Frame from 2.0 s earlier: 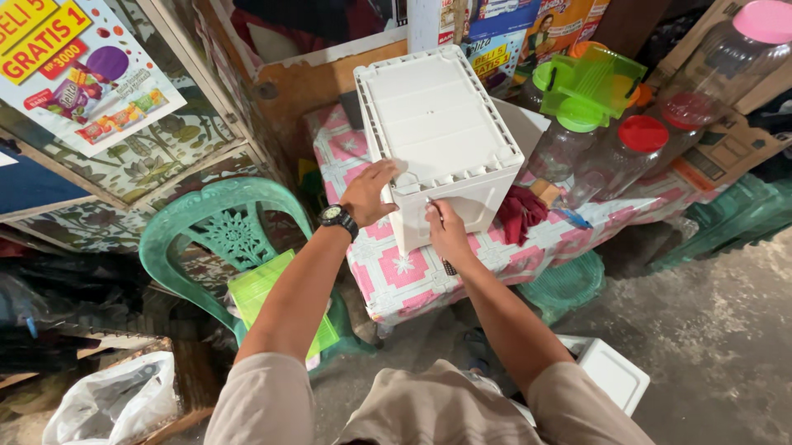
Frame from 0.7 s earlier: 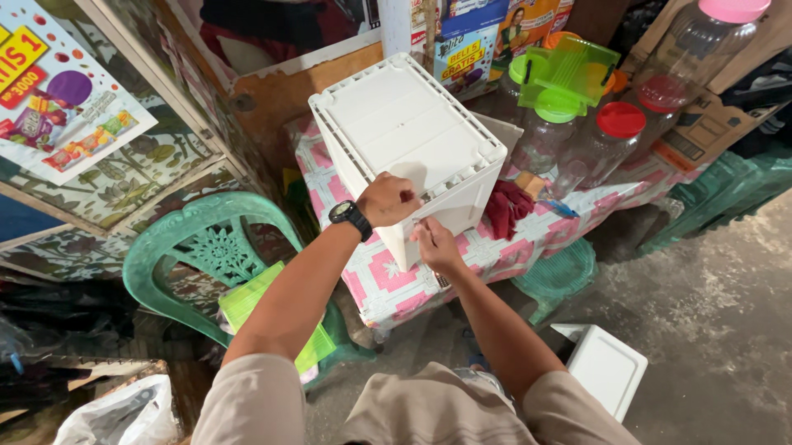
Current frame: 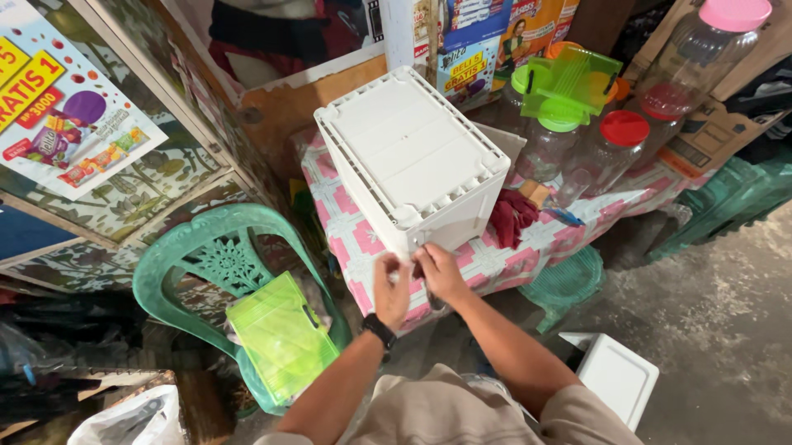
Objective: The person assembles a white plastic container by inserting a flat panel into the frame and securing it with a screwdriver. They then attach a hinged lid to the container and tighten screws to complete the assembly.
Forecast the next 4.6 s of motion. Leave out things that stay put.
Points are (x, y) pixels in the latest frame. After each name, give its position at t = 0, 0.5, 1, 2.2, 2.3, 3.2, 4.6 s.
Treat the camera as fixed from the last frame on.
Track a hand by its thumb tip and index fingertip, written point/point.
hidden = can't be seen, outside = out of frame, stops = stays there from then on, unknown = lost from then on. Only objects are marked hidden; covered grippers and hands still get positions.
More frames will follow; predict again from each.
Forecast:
white plastic container frame: (412, 158) (418, 157) (413, 160) (433, 161) (430, 162) (417, 165) (413, 162)
screwdriver: (427, 279) (413, 292) (410, 262) (454, 278) (448, 278) (416, 265) (439, 256)
left hand: (407, 262)/(399, 254) (413, 276)/(423, 277) (410, 257)/(416, 258) (430, 214)/(418, 213) (437, 207)/(426, 194) (432, 208)/(427, 209) (427, 226)/(412, 227)
right hand: (419, 249)/(419, 259) (427, 233)/(426, 197) (420, 231)/(417, 212) (448, 264)/(441, 275) (443, 262)/(438, 277) (416, 254)/(408, 266) (428, 245)/(431, 250)

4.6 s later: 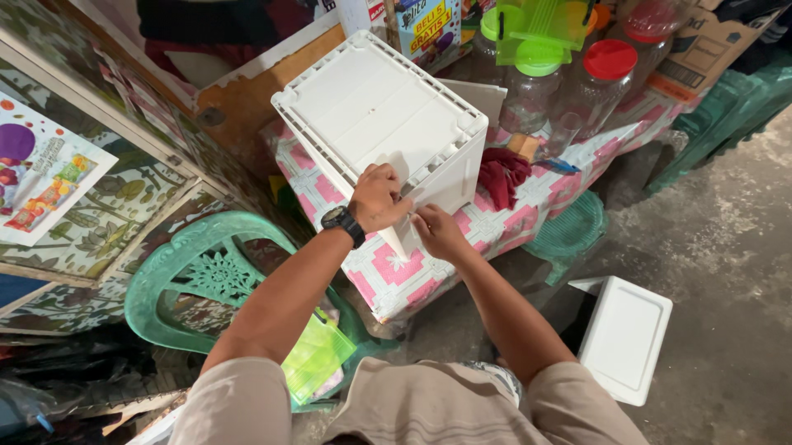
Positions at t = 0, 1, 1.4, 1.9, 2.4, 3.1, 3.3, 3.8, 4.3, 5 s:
white plastic container frame: (380, 132) (378, 132) (369, 123) (351, 109) (340, 95) (304, 56) (295, 52) (296, 45) (295, 38) (293, 47)
screwdriver: (427, 225) (454, 239) (447, 230) (426, 212) (419, 199) (359, 145) (346, 140) (326, 131) (328, 128) (335, 122)
left hand: (407, 198)/(393, 202) (428, 178)/(419, 160) (436, 154)/(425, 133) (447, 124)/(448, 95) (443, 108)/(438, 93) (386, 72)/(387, 54) (378, 67)/(379, 49) (369, 64)/(373, 48) (376, 55)/(376, 43) (375, 53)/(376, 43)
right hand: (413, 216)/(418, 220) (409, 219)/(421, 225) (406, 213)/(418, 219) (386, 198)/(398, 204) (382, 185)/(389, 188) (333, 142)/(338, 140) (327, 136)/(330, 138) (312, 123)/(317, 128) (317, 122)/(319, 127) (323, 115)/(326, 118)

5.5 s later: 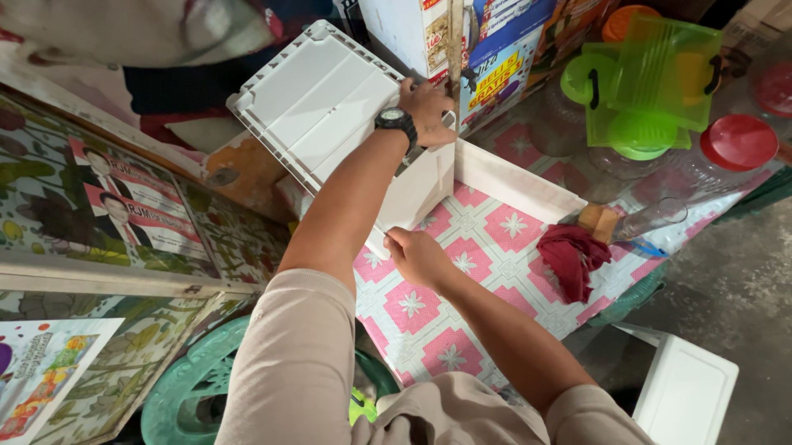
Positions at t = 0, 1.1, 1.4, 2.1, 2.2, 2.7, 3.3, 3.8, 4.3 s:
white plastic container frame: (340, 126) (341, 125) (343, 120) (340, 122) (342, 118) (342, 118) (354, 121) stops
screwdriver: (402, 247) (418, 265) (414, 270) (392, 276) (397, 276) (386, 239) stops
left hand: (450, 137)/(447, 117) (450, 140)/(448, 115) (453, 142)/(449, 119) (453, 139)/(449, 97) (405, 162)/(387, 146) (385, 243)/(364, 234) (390, 243)/(363, 229) (394, 243)/(368, 229) (396, 243)/(372, 226)
right hand: (388, 240)/(389, 245) (385, 236)/(387, 252) (376, 240)/(378, 251) (363, 236)/(364, 251) (363, 233)/(364, 245) (360, 210)/(367, 220) (420, 120)/(427, 76) stops

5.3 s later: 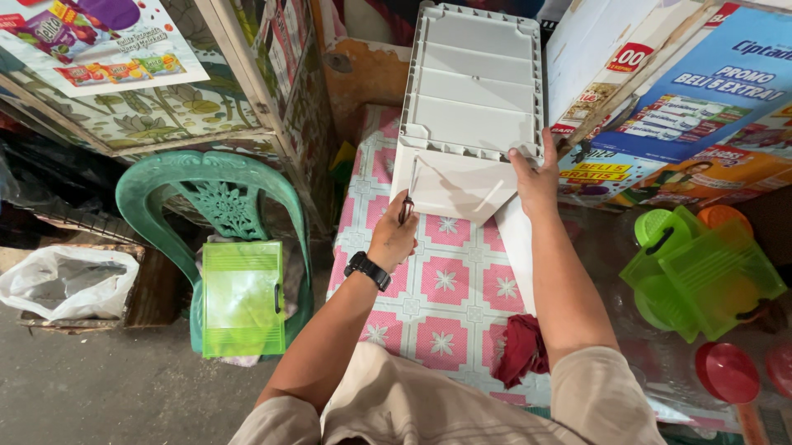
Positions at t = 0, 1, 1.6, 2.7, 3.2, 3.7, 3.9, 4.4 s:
right hand: (512, 152)/(544, 129) (513, 153)/(542, 127) (437, 167)/(440, 149) (439, 165)/(443, 153) (480, 156)/(513, 127) (509, 174)/(527, 151) (510, 169)/(530, 152) (505, 158)/(529, 141)

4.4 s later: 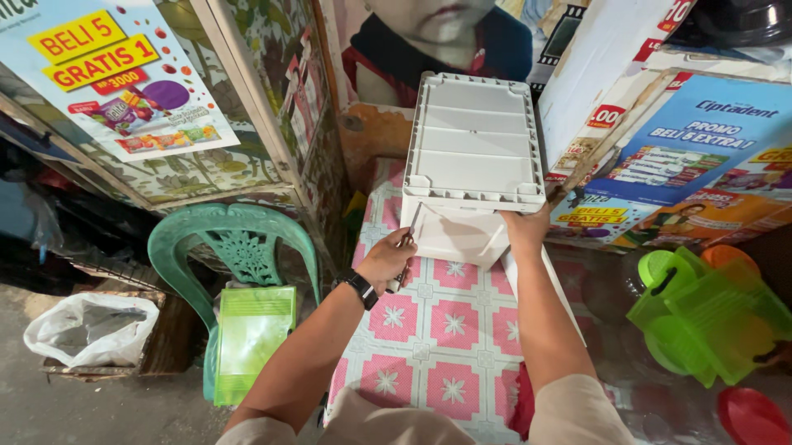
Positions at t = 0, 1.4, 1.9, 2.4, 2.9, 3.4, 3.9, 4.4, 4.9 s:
white plastic container frame: (471, 158) (465, 162) (434, 179) (419, 183) (416, 184) (411, 188) (409, 188) (413, 188) (414, 183)
screwdriver: (405, 245) (447, 237) (408, 243) (379, 241) stops
flat white plastic panel: (547, 287) (547, 287) (547, 287) (547, 287) (500, 305) (505, 318) (528, 304) (576, 311) (578, 308)
left hand: (415, 248)/(414, 232) (445, 247)/(456, 215) (404, 255)/(407, 229) (380, 253)/(371, 220) stops
right hand: (498, 204)/(520, 189) (493, 215)/(495, 212) (449, 247)/(451, 246) (423, 282)/(452, 248) (481, 332)/(486, 294) (477, 341)/(487, 307) (551, 296)/(551, 283) (599, 301)/(601, 290) (586, 298)/(601, 271)

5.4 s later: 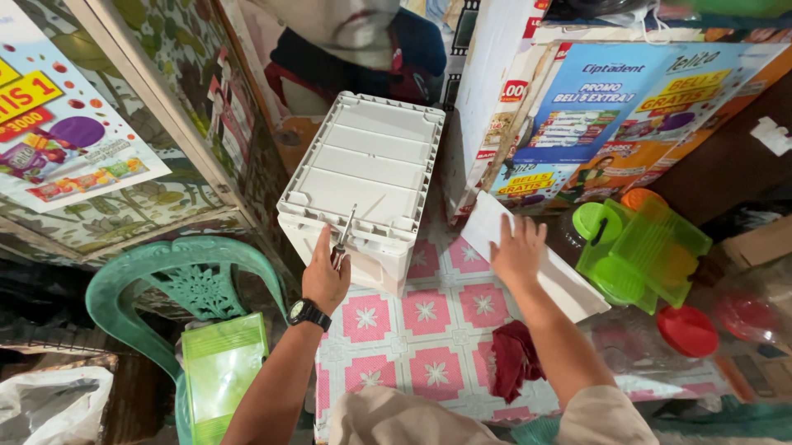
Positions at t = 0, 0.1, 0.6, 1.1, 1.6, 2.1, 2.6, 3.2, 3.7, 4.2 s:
white plastic container frame: (364, 183) (364, 182) (364, 186) (346, 203) (355, 235) (382, 271) (423, 260) (407, 274) (401, 267) (393, 262)
screwdriver: (340, 247) (338, 246) (309, 263) (272, 267) (253, 277) (265, 275) (315, 226) (269, 307) (292, 249) (307, 329)
flat white plastic panel: (535, 257) (537, 258) (529, 282) stops
left hand: (346, 256)/(325, 224) (344, 254)/(325, 225) (328, 263)/(311, 250) (291, 262)/(278, 258) (274, 277)/(259, 267) (274, 285)/(272, 272) (322, 228)/(325, 221) (293, 314)/(281, 291) (309, 250)/(303, 246) (330, 325)/(314, 311)
right hand: (492, 244)/(507, 215) (467, 231)/(485, 206) (424, 201)/(411, 204) (371, 240)/(373, 233) (353, 297)/(352, 295) (330, 346)/(325, 356) (398, 342)/(407, 326) (481, 331)/(514, 300) (416, 381)/(460, 340) (397, 370)/(415, 323)

